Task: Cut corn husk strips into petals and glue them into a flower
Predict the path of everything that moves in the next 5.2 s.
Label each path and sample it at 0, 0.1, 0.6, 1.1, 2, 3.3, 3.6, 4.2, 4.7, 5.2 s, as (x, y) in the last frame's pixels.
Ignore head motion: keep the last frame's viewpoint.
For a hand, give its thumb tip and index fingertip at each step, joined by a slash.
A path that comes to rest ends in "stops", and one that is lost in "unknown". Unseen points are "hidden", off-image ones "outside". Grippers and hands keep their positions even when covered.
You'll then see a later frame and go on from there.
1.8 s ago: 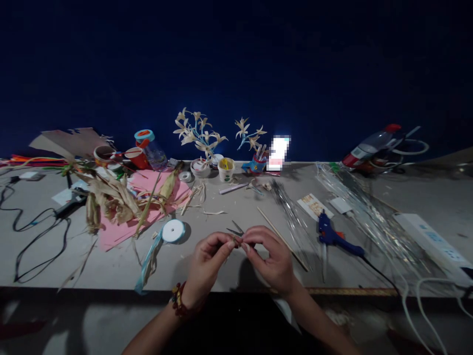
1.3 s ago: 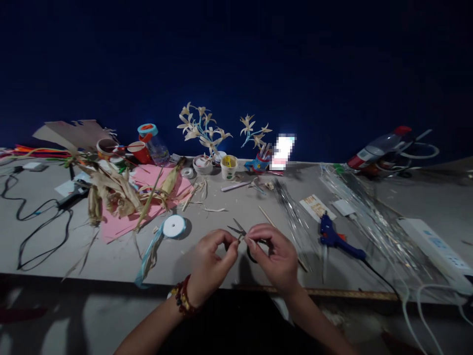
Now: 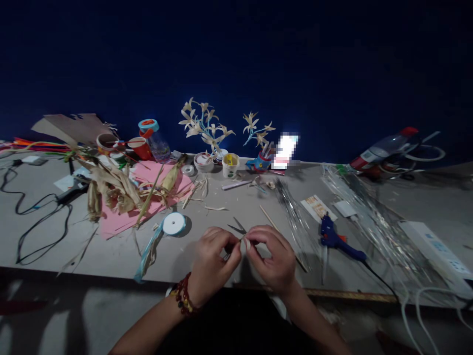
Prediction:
thin flower stem with husk petal: (242, 240) (242, 240) (242, 240) (241, 240) (242, 243) (240, 248) (239, 248) (244, 247) (245, 248) (244, 251)
left hand: (238, 241)/(237, 251) (238, 242)/(237, 251) (237, 244)/(237, 252) (237, 243)/(236, 253) (238, 245)/(237, 255) (241, 253)/(233, 267) (242, 254)/(236, 269) (244, 256)/(240, 257) (244, 255)/(243, 263) (244, 256)/(243, 265)
right hand: (250, 241)/(246, 241) (251, 242)/(247, 240) (248, 240)/(247, 237) (248, 240)/(246, 235) (248, 241)/(247, 235) (245, 252)/(243, 249) (244, 254)/(244, 253) (248, 250)/(250, 256) (248, 254)/(250, 256) (248, 255)/(247, 251)

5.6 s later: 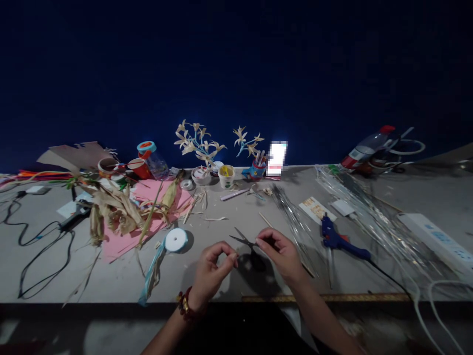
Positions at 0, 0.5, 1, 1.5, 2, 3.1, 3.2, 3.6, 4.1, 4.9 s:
blue hot glue gun: (333, 238) (333, 236) (334, 235) (337, 235) (334, 233) hidden hidden (291, 277) stops
thin flower stem with husk petal: (237, 258) (244, 251) (248, 248) (247, 247) (248, 247) (244, 242) stops
left hand: (236, 252)/(234, 263) (242, 251)/(241, 260) (246, 248)/(246, 259) (245, 247)/(243, 258) (246, 248)/(245, 260) (241, 245)/(242, 253) stops
right hand: (256, 238)/(257, 241) (346, 247)/(340, 231) (343, 245)/(335, 232) (343, 241)/(329, 226) (340, 241)/(340, 236) unknown

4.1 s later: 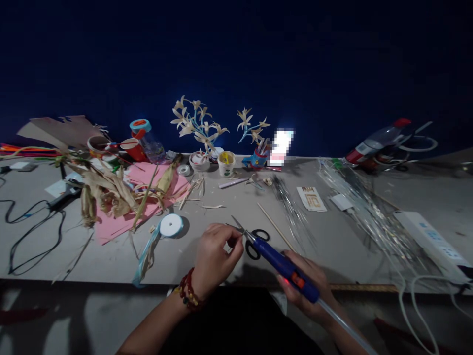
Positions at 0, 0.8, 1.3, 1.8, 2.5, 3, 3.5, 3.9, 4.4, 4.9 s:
blue hot glue gun: (287, 269) (287, 271) (286, 270) (327, 223) (329, 228) stops
thin flower stem with husk petal: (242, 235) (242, 234) (245, 235) (232, 241) (218, 247) (182, 255) (194, 243) (239, 234) (247, 236) (248, 236)
corn husk petal: hidden hidden hidden hidden hidden hidden (187, 204) (251, 232) (257, 236) (257, 236)
left hand: (238, 237)/(240, 245) (238, 237)/(239, 245) (239, 238)/(238, 248) (231, 242)/(228, 254) (215, 249)/(215, 261) (179, 257)/(182, 267) (191, 244)/(193, 257) (235, 236)/(236, 248) (243, 238)/(243, 247) (245, 240)/(244, 248)
right hand: (283, 273)/(280, 267) (283, 273)/(279, 268) (282, 273)/(281, 269) (335, 228)/(337, 226) (226, 217)/(225, 218) (157, 209)/(158, 213) (193, 208)/(186, 208) (256, 233)/(259, 222) (259, 236)/(262, 238) (260, 242)/(262, 241)

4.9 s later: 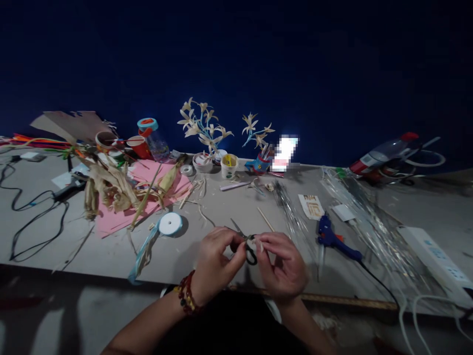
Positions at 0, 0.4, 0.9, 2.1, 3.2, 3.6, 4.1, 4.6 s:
thin flower stem with husk petal: (246, 240) (246, 240) (246, 241) (246, 244) (245, 243) (244, 244) (240, 248) (236, 255)
corn husk petal: (255, 241) (255, 241) (252, 242) (254, 245) (253, 243) (252, 245) (241, 240) (238, 252)
left hand: (243, 243)/(242, 252) (244, 243)/(243, 251) (244, 245)/(243, 253) (243, 247)/(243, 257) (243, 247)/(242, 257) (243, 250)/(242, 258) (239, 246)/(235, 256) (236, 253)/(234, 261)
right hand: (257, 247)/(260, 245) (258, 244)/(264, 242) (256, 247)/(256, 245) (253, 243)/(256, 230) (256, 241)/(254, 240) (254, 243)/(252, 237) (269, 243)/(259, 237) (255, 246)/(252, 253)

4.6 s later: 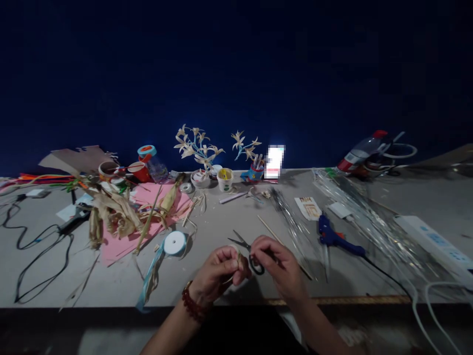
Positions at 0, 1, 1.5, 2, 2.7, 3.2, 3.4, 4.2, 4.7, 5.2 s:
thin flower stem with husk petal: (239, 263) (245, 257) (242, 251) (245, 254) (242, 252) (241, 255) (239, 250) (238, 254) (227, 245) (220, 242)
corn husk petal: (242, 260) (246, 248) (242, 242) (245, 248) (243, 248) (244, 251) (241, 239) (240, 244) (228, 231) (220, 226)
left hand: (239, 261)/(239, 269) (245, 261)/(240, 263) (239, 253)/(240, 260) (241, 256)/(243, 264) (239, 257)/(241, 262) (238, 255)/(239, 263) (238, 252)/(238, 264) (235, 256)/(237, 266) (225, 244)/(227, 250) (219, 238)/(221, 244)
right hand: (256, 252)/(255, 259) (247, 258)/(250, 263) (247, 254)/(245, 249) (250, 240)/(249, 251) (248, 253)/(247, 255) (249, 272)/(244, 273) (259, 264)/(256, 264) (264, 226)/(261, 232) (240, 186)/(240, 183) (237, 188)/(238, 186)

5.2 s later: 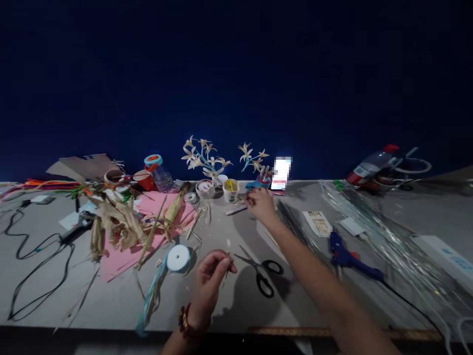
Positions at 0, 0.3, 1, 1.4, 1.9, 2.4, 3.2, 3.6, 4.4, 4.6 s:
blue hot glue gun: (344, 256) (344, 256) (347, 257) (354, 257) (381, 250) (325, 320) (295, 314) (296, 316) stops
thin flower stem with husk petal: (228, 262) (234, 263) (244, 273) (243, 273) (243, 272) (243, 271) (245, 274) stops
corn husk petal: (228, 245) (235, 246) (244, 256) stops
small corn husk petal: (247, 200) (260, 243) (254, 253) stops
left hand: (227, 258)/(229, 265) (233, 259)/(234, 265) (243, 271)/(243, 277) (241, 270)/(242, 277) (242, 270)/(243, 275) (244, 267)/(245, 277) (246, 270)/(247, 281) stops
right hand: (244, 202)/(245, 199) (261, 241)/(261, 246) (359, 271)/(347, 254) (355, 265)/(350, 253) (370, 253)/(364, 252) (305, 318)/(305, 298) (281, 313)/(285, 312) (281, 312)/(287, 314) stops

